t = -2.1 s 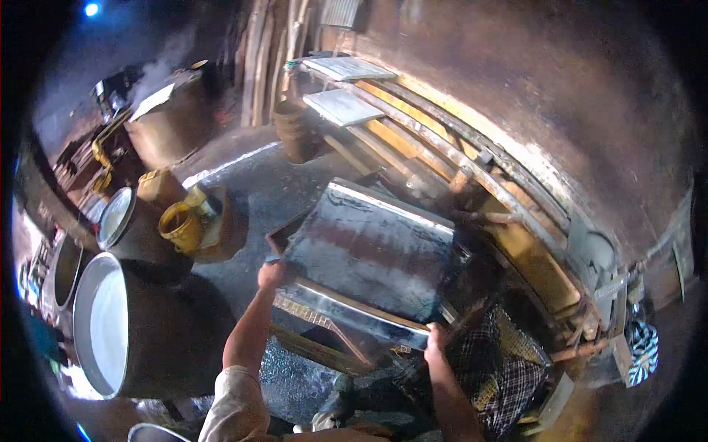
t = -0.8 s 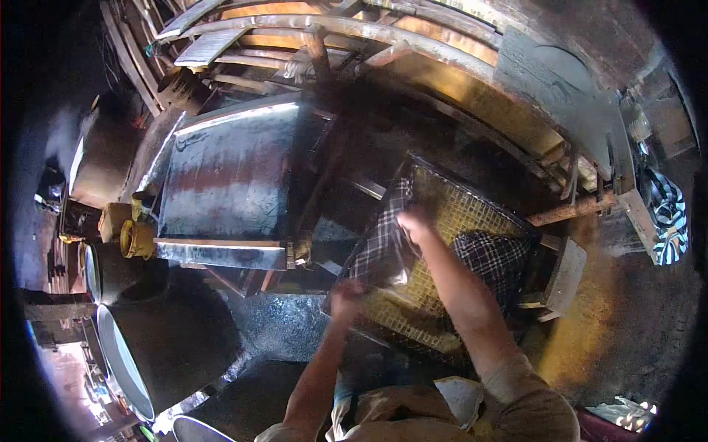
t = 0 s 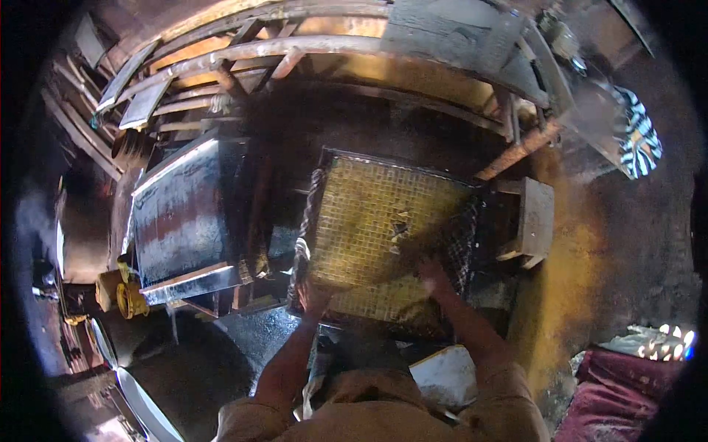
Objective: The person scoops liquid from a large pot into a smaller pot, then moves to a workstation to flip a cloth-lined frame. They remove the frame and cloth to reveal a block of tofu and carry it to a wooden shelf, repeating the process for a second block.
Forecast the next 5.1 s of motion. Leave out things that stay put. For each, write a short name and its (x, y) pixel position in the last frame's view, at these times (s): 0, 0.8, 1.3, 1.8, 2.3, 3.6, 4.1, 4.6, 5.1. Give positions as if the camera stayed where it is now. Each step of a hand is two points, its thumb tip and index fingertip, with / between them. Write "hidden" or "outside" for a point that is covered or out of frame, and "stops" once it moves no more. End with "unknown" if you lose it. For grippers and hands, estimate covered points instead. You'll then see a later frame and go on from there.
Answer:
yellow woven mat: (382, 240) (329, 233) (157, 225) (185, 229) stops
dark plaid cloth: (456, 243) (456, 243) (456, 243) (456, 243) (392, 241) (386, 276) (361, 365) (372, 327) (478, 265)
left hand: (328, 283)/(306, 272) (182, 291)/(179, 268) (114, 290)/(108, 287) (309, 297)/(312, 294) (313, 241)/(308, 234) (331, 232)/(331, 209) (289, 376)/(286, 375) (282, 286)/(282, 284) (300, 220)/(299, 227)
right hand: (418, 276)/(419, 256) (474, 341)/(464, 329) (197, 276)/(202, 259) (429, 302)/(438, 295) (469, 270)/(476, 259) (469, 256)/(470, 240) (430, 410)/(430, 404) (473, 309)/(471, 307) (489, 256)/(491, 255)

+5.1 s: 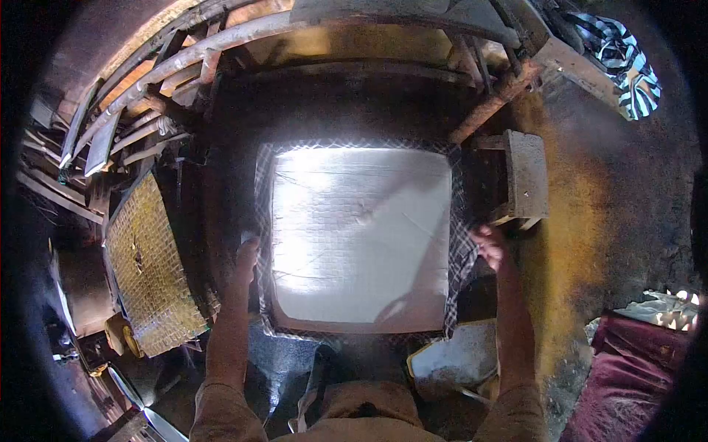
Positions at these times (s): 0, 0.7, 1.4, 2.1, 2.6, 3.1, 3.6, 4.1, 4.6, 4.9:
dark plaid cloth: (462, 249) (458, 300) (238, 301) (238, 301) (238, 301) (238, 301) (238, 301) (238, 301) (259, 226) (285, 235)
dark wooden board with battens: (235, 324) (235, 324) (235, 324) (256, 355) (284, 294) (364, 265) (357, 243) (368, 227) (396, 232) (396, 232)
left hand: (255, 234)/(258, 240) (256, 243)/(258, 242) (226, 333)/(219, 329) (244, 367)/(244, 363) (150, 366)/(147, 345) (263, 295)/(262, 293) (268, 259)/(263, 256) (291, 254)/(276, 232) (248, 274)/(242, 265) (274, 312)/(273, 303)
right hand: (475, 234)/(478, 233) (479, 302)/(479, 302) (389, 407)/(391, 404) (344, 396)/(346, 388) (383, 407)/(381, 399) (454, 310)/(461, 306) (448, 256)/(462, 250) (416, 249)/(432, 229) (292, 177)/(283, 161) (246, 171)/(245, 161)

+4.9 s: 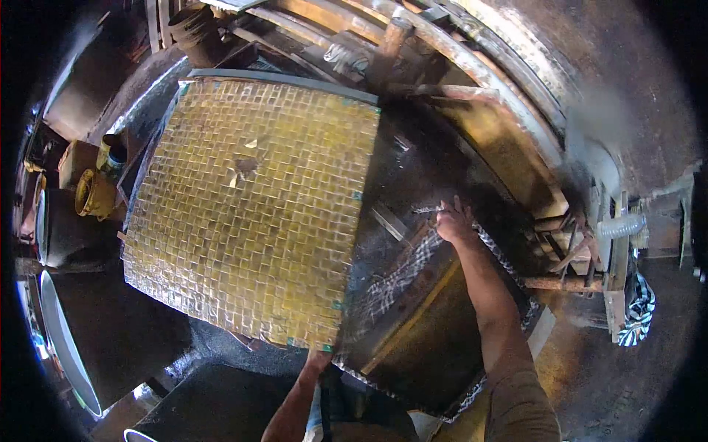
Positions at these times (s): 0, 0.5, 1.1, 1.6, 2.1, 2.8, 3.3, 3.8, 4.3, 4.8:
dark plaid cloth: (396, 278) (406, 264) (385, 286) (385, 286) (385, 286) (444, 332) (395, 302) (389, 359) (385, 364) (286, 308)
dark wooden board with battens: (437, 326) (437, 326) (437, 326) (457, 343) (451, 345) (513, 348) hidden hidden hidden hidden
black wooden tofu mold with grid bottom: hidden hidden (441, 319) (454, 346) (455, 357) (503, 386) (466, 357) (422, 320) (414, 334) (414, 334)
left hand: (339, 339)/(339, 329) (327, 376)/(330, 370) (390, 297)/(374, 288) (415, 330)/(398, 328) (486, 392)/(491, 376) (543, 423)/(550, 401) (380, 414)/(401, 405) (316, 375)/(330, 372) (387, 393)/(391, 379) (262, 353)/(251, 340)
right hand: (439, 215)/(439, 203) (505, 214)/(504, 207) (475, 378)/(478, 373) (462, 410)/(465, 405) (469, 410)/(459, 407) (550, 433)/(548, 424) outside (361, 420)/(362, 403) (433, 420)/(444, 411) (406, 417)/(409, 414)

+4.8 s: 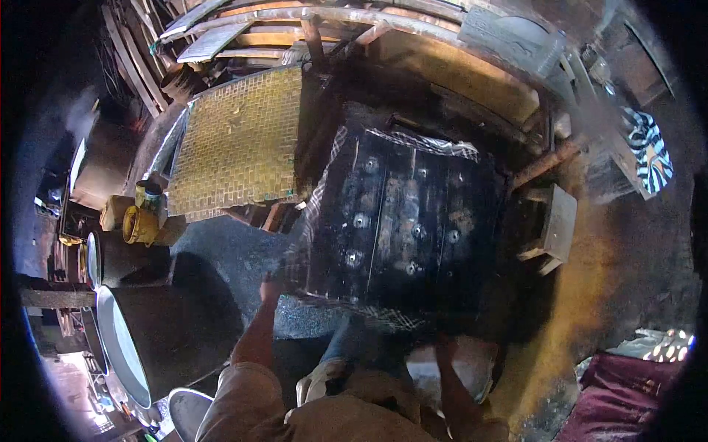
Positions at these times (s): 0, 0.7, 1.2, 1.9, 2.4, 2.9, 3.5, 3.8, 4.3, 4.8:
dark plaid cloth: (304, 249) (400, 149) hidden hidden hidden (384, 214) stops
black wooden tofu mold with grid bottom: (398, 227) (398, 227) (406, 217) (411, 217) (396, 179) (192, 107) (195, 129) (225, 117) (230, 127) (228, 124)
left hand: (278, 274)/(270, 267) (360, 128)/(343, 122) (327, 229)/(325, 237) (325, 245)/(316, 246) (277, 233)/(286, 216) (180, 191)/(206, 185) (142, 170)/(147, 171) (222, 196)/(196, 196) (220, 204)/(205, 200) (209, 198)/(197, 194)
right hand: (440, 334)/(444, 331) (434, 145)/(440, 132) (486, 230)/(495, 230) (488, 238)/(492, 251) (557, 287)/(554, 265) (60, 84)/(72, 76) (171, 207)/(173, 193) (218, 229)/(213, 215) (376, 254)/(376, 244) (350, 190)/(349, 182)

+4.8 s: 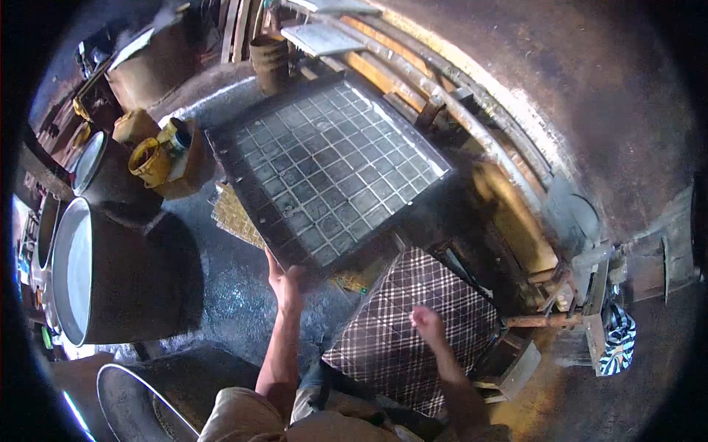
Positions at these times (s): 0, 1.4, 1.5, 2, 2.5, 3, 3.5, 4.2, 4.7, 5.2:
dark plaid cloth: (412, 329) (444, 334) (458, 342) (529, 394) hidden hidden hidden hidden hidden hidden
white tofu slab: hidden (384, 305) (384, 305) (384, 305) (384, 305) (390, 333) (396, 339) (416, 312) (248, 232) (198, 173)
left hand: (294, 259)/(276, 240) (364, 391)/(362, 376) (392, 416)/(397, 400) outside (433, 370)/(434, 355) (384, 300)/(380, 294) (397, 316)/(388, 309) (326, 327)/(323, 321) (121, 261)/(116, 276) (98, 172)/(101, 170)
right hand: (413, 312)/(415, 304) (506, 273)/(507, 266) (534, 300)/(538, 292) (613, 367)/(620, 358) (486, 374)/(487, 372) (467, 364)/(464, 366) (472, 372)/(473, 371) (529, 414)/(528, 398) (295, 238)/(308, 242) (216, 109)/(224, 114)

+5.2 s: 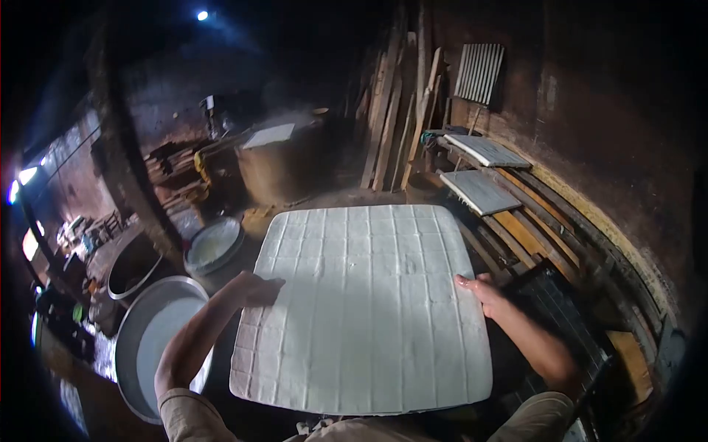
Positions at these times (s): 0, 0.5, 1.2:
white tofu slab: (360, 307) (402, 236) (494, 242)
left hand: (278, 284)/(276, 279) (349, 174)/(345, 179) (466, 161)/(468, 167)
right hand: (458, 276)/(459, 282) (464, 195)/(462, 202) (526, 201)/(530, 210)

